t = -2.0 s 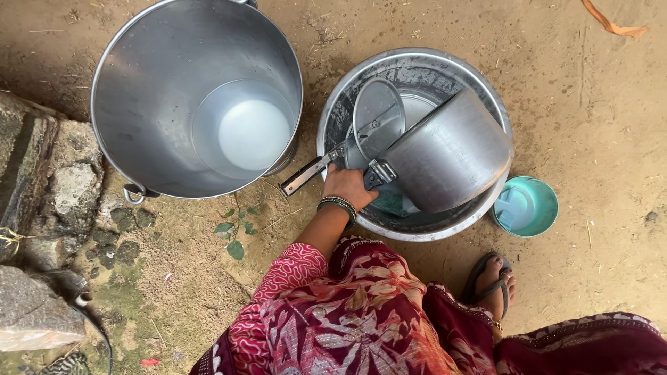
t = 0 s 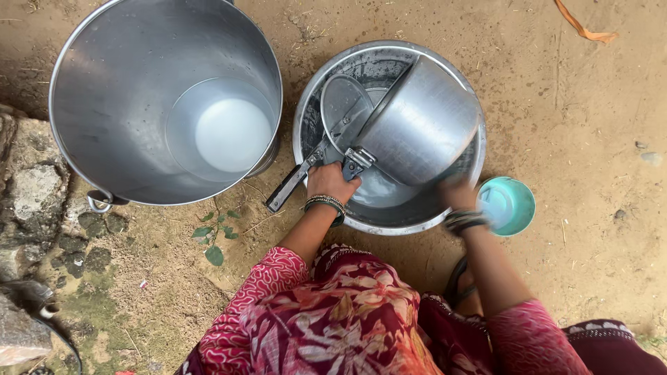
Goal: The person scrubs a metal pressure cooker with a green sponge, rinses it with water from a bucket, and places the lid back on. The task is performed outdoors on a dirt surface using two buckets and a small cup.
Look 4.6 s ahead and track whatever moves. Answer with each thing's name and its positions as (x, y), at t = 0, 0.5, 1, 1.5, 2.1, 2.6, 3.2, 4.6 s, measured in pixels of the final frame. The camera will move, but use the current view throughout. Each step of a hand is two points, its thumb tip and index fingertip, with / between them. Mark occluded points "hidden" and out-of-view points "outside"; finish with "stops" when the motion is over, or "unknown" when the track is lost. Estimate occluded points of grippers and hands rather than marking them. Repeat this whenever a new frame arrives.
right hand: (447, 176)/(453, 178) (360, 204)/(354, 189) (390, 208)/(397, 202) (443, 203)/(445, 203) (372, 205)/(373, 200) (350, 197)/(355, 185) (367, 201)/(366, 202) (381, 165)/(400, 121)

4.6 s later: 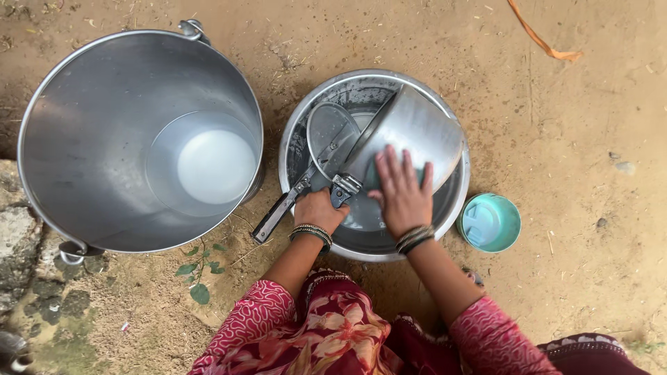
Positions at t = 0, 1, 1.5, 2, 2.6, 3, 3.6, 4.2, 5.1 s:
green scrub sponge: (388, 173) (417, 123) (448, 145) (413, 155) (372, 167) (351, 181) (329, 167) (320, 187) (319, 209)
left hand: (347, 206)/(329, 201) (345, 205)/(326, 203) (344, 205)/(326, 203) (346, 206)/(329, 202) (346, 205)/(328, 202) (338, 195)/(330, 184) (321, 210)/(314, 188) (320, 241)/(309, 190) (306, 228)/(313, 186)
right hand: (366, 192)/(382, 149) (411, 148)/(399, 130) (452, 157)/(461, 134) (381, 108)/(374, 97) (373, 182)/(382, 144) (309, 193)/(300, 171) (347, 188)/(335, 171) (325, 199)/(325, 194) (323, 224)/(318, 222)

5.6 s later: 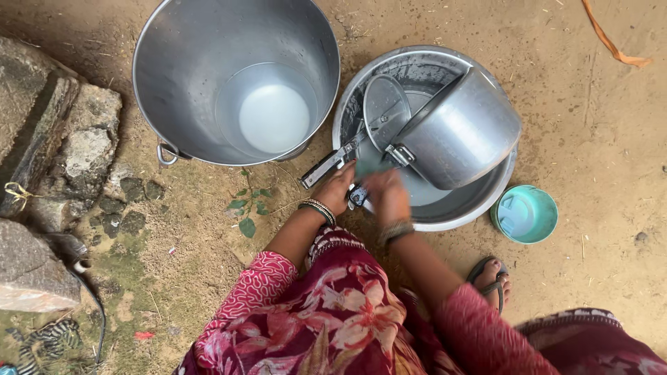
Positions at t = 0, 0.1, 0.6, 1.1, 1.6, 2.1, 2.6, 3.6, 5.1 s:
metal pressure cooker: (459, 129) (460, 128) (461, 121) (464, 132) (460, 129) (479, 122) (475, 127) (481, 124) (479, 123)
green scrub sponge: (370, 169) (362, 182) (397, 145) (615, 42) (620, 28) (472, 131) (514, 103) (481, 130) (525, 136)
left hand: (344, 196)/(360, 160) (348, 199)/(360, 160) (362, 205)/(356, 149) (403, 124)/(413, 69) (441, 118)/(437, 71) (471, 177)/(447, 107) (487, 180)/(443, 102) (472, 177)/(443, 94) (483, 178)/(443, 93)
right hand: (372, 185)/(367, 181) (358, 201)/(355, 195) (406, 159)/(405, 156) (646, 36)/(657, 27) (644, 23)/(654, 24) (487, 136)/(479, 114) (523, 106)/(519, 78) (478, 153)/(484, 120) (525, 125)/(529, 121)

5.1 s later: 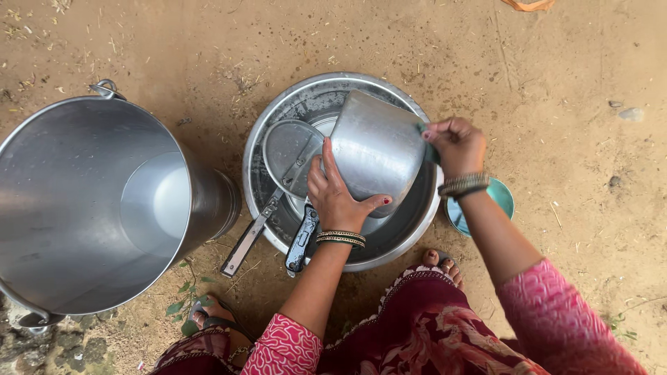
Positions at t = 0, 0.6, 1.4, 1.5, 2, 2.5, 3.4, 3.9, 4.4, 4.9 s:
green scrub sponge: (429, 143) (423, 153) (423, 147) (422, 146) (429, 153) (429, 140) (467, 188) (470, 202) (437, 152) (432, 139)
right hand: (426, 132)/(427, 127) (429, 152)/(428, 146) (429, 148)/(428, 144) (428, 151)/(427, 145) (433, 147)/(432, 141) (432, 136)/(432, 131) (471, 177)/(471, 175) (471, 208)/(472, 202) (431, 157)/(437, 148) (431, 142)/(433, 134)

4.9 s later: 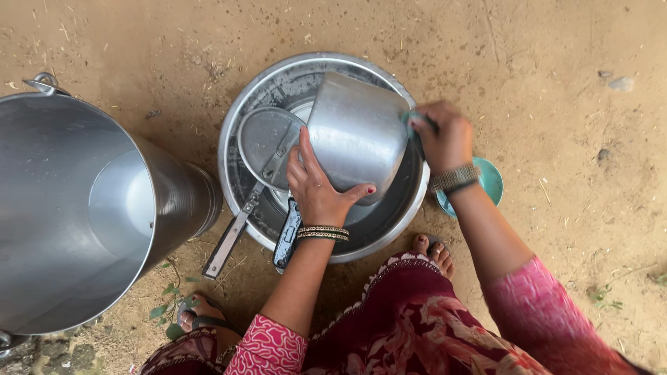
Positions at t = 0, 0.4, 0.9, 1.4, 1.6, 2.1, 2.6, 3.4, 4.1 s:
green scrub sponge: (415, 121) (417, 136) (417, 122) (411, 126) (415, 109) (419, 117) (418, 118) (415, 110) (344, 72)
right hand: (414, 124)/(415, 115) (414, 136)/(416, 125) (417, 123)/(418, 115) (412, 128)/(412, 119) (414, 108)/(415, 102) (419, 115)/(421, 109) (418, 115)/(420, 107) (416, 110)/(416, 103) (355, 81)/(350, 69)

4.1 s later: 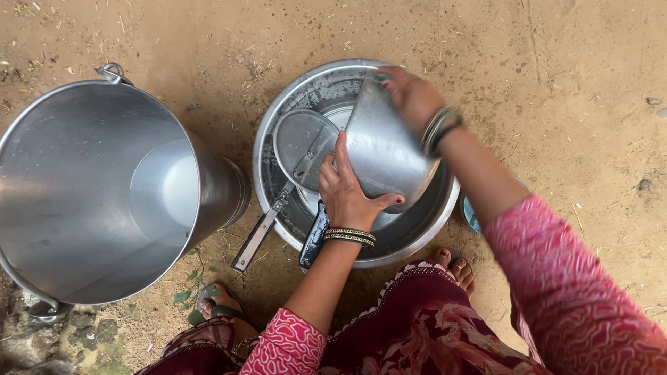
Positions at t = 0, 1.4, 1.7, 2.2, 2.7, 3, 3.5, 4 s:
metal pressure cooker: (392, 144) (379, 145) (380, 146) (380, 145) (379, 145) (378, 145) (385, 147) (385, 144)
green scrub sponge: (380, 79) (376, 152) (375, 155) (375, 156) (376, 157) (402, 131) (437, 118) (365, 125)
left hand: (405, 204)/(338, 136) (342, 214)/(314, 167) (343, 216)/(315, 169) (344, 216)/(315, 168) (345, 215)/(314, 168) (345, 216)/(315, 168) (342, 219)/(315, 169) (335, 219)/(315, 169)
right hand: (391, 88)/(386, 76) (359, 178)/(376, 121) (358, 179)/(375, 123) (358, 179)/(375, 122) (360, 179)/(375, 123) (394, 147)/(401, 108) (452, 101)/(440, 98) (344, 175)/(342, 121)

